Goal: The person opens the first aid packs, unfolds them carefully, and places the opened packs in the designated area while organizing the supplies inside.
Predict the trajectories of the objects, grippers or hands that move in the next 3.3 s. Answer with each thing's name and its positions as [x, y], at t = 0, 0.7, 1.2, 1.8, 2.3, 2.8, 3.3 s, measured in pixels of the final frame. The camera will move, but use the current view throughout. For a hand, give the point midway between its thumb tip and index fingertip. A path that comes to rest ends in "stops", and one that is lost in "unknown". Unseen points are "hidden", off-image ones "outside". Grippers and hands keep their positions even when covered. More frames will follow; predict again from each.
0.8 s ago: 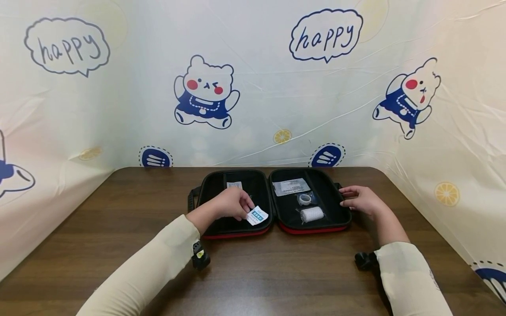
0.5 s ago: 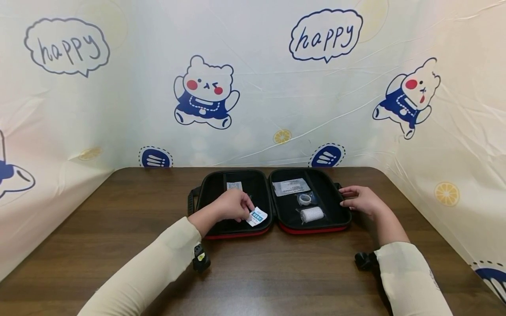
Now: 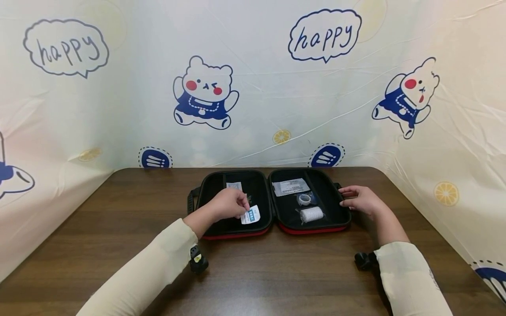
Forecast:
white and blue alcohol wipe packet: [251, 215] [244, 215] [238, 213] [226, 209] [212, 210] [216, 214] [227, 217]
left hand: [239, 213] [230, 211] [225, 211] [212, 207] [200, 207] [204, 211] [212, 214]

